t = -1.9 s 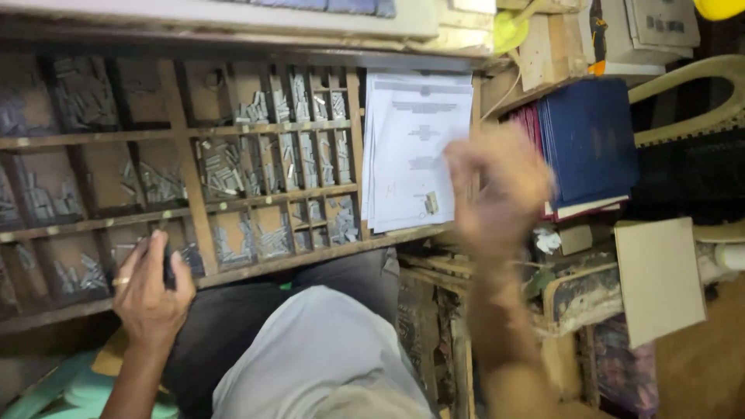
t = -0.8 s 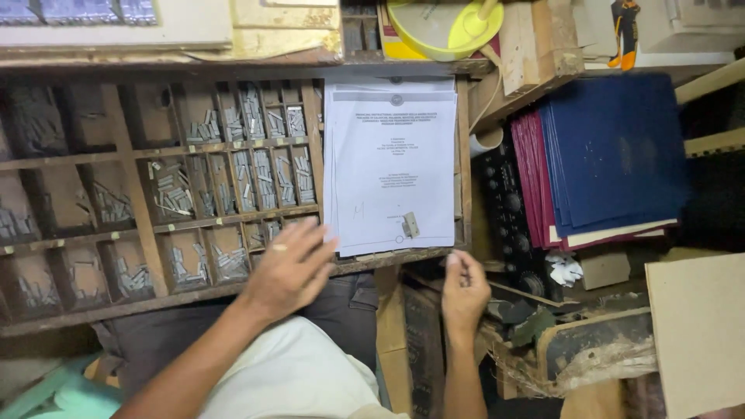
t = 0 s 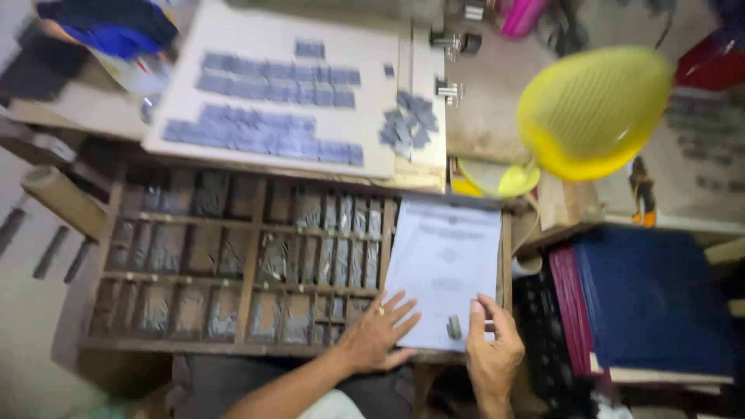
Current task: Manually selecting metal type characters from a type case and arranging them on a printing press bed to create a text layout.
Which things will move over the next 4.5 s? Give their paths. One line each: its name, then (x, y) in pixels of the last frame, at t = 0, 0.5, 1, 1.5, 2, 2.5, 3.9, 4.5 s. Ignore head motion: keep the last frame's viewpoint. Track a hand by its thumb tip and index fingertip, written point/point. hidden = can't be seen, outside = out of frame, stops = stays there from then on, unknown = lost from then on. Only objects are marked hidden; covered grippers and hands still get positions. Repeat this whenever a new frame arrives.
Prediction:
stack of printed white sheets: (442, 271) (442, 271) (442, 271) (442, 271) (442, 271) (442, 271) (442, 248) (445, 240)
left hand: (414, 353)/(421, 313) (339, 338)/(336, 299) (333, 336)/(332, 305) (330, 330)/(326, 309) (331, 327)/(326, 309) (331, 327)/(327, 308) (418, 321)/(432, 288) (433, 296)/(431, 296)
right hand: (479, 307)/(481, 296) (449, 283)/(446, 273) unknown

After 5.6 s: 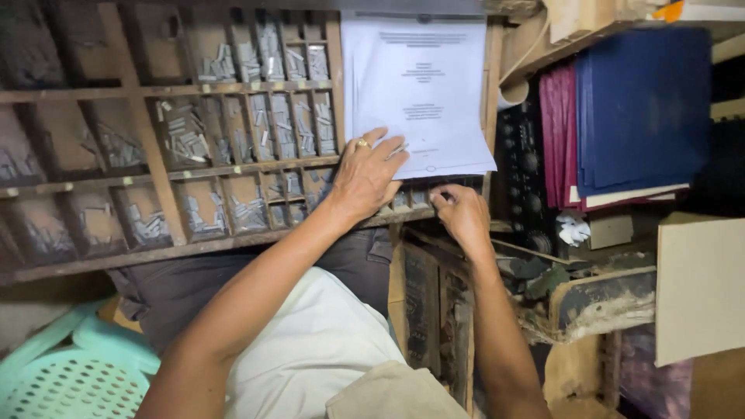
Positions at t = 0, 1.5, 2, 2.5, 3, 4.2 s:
left hand: (397, 178)/(403, 158) (405, 160)/(404, 153) (395, 169)/(400, 154) (391, 173)/(398, 157) (392, 173)/(399, 156) (396, 189)/(411, 149)
right hand: (433, 196)/(432, 191) (442, 195)/(436, 199) (446, 211)/(439, 193) (440, 204)/(435, 198) stops

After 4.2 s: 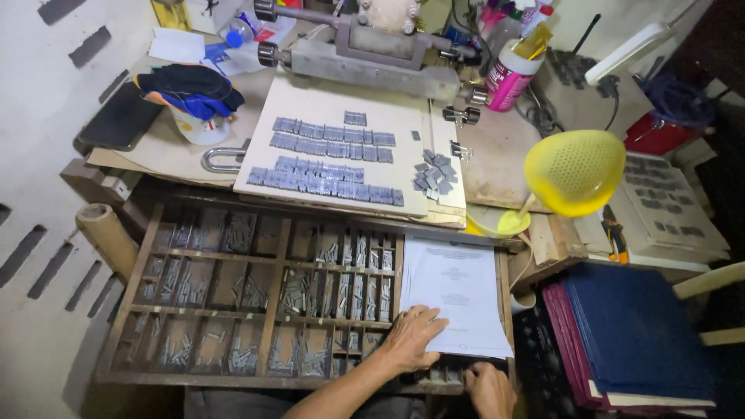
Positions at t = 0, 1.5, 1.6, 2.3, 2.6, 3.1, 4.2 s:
thin metal type piece: hidden (460, 370) (461, 369) (458, 387) (458, 388) (458, 388) (440, 372)
left hand: (436, 357)/(448, 324) (449, 370)/(463, 364) (450, 372)/(464, 368) (455, 384)/(462, 371) (455, 384)/(461, 372) (455, 383)/(461, 372) (415, 375)/(427, 371)
right hand: (469, 376)/(469, 380) (461, 376)/(458, 373) (463, 376)/(459, 375) (460, 396)/(452, 383) (459, 395)/(451, 384) (458, 394)/(449, 386) (441, 384)/(454, 373)

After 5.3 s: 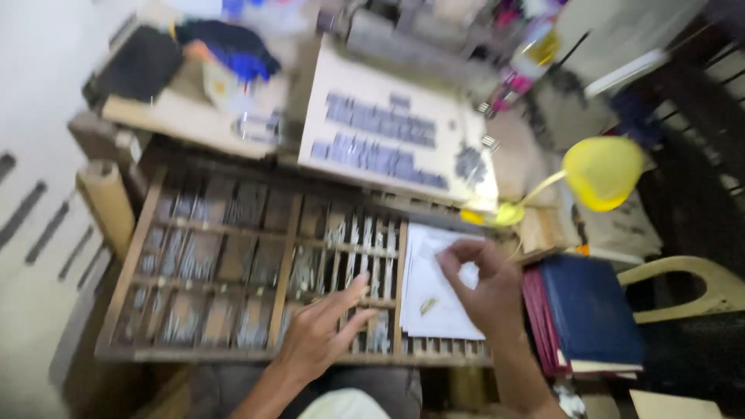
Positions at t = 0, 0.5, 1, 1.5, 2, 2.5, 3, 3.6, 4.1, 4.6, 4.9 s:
thin metal type piece: (440, 255) (416, 106) (411, 107) hidden hidden hidden hidden hidden hidden hidden hidden
small flat gray metal spacer: hidden hidden hidden (451, 127) (442, 117) (412, 106) hidden hidden hidden hidden hidden
flat gray metal spacer: hidden hidden hidden hidden hidden hidden hidden hidden (487, 139) (412, 98) (411, 97)
left hand: (369, 318)/(363, 278) (254, 319)/(258, 295) (256, 321)/(258, 295) (254, 317)/(257, 297) (257, 319)/(260, 297) (258, 320)/(260, 296) (259, 318)/(260, 295) (257, 317)/(260, 296) (256, 314)/(260, 295) (299, 154)/(314, 138) (356, 104)/(355, 98)
right hand: (439, 256)/(446, 254) (423, 110)/(427, 95) (410, 107)/(413, 105) (458, 110)/(454, 128) (441, 120)/(439, 122) (414, 107)/(407, 109) (390, 102)/(414, 100) (378, 88)/(401, 94) (489, 135)/(479, 131) (419, 108)/(405, 94) (422, 108)/(405, 91)

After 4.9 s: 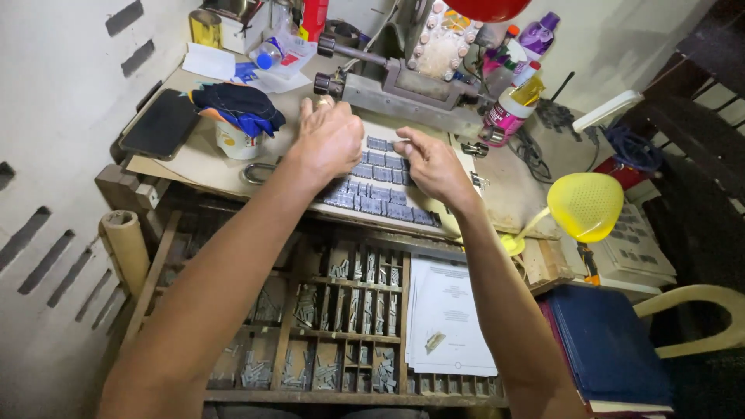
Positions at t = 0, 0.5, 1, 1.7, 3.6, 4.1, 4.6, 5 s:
right hand: (411, 149)/(395, 134) (413, 144)/(398, 126) (410, 144)/(399, 124) (410, 148)/(400, 125) (457, 352)/(455, 348) (486, 355)/(495, 347) (483, 341)/(488, 337) (458, 344)/(486, 336)

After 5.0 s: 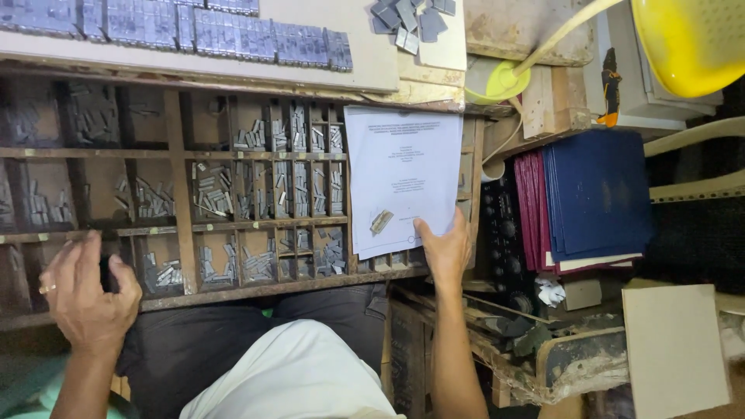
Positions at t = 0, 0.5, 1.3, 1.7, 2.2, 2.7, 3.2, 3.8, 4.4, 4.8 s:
stack of printed white sheets: (403, 180) (403, 178) (419, 182) (404, 198) stops
thin metal type piece: hidden hidden hidden hidden hidden (42, 283) outside outside (42, 355) (62, 354)
left hand: (109, 256)/(96, 234) (108, 257)/(95, 233) (124, 277)/(107, 254) (175, 352)/(163, 325) (162, 368)/(163, 347) (135, 364)/(143, 358) outside outside (2, 389)/outside (38, 384)/(15, 373)
right hand: (418, 221)/(454, 207) (434, 213)/(443, 209) (441, 221)/(456, 213) (192, 258)/(196, 250) (99, 276)/(93, 255) (48, 291)/(32, 285) (21, 309)/(12, 296) (2, 347)/(1, 348) (82, 342)/(84, 347) (90, 349)/(92, 352)

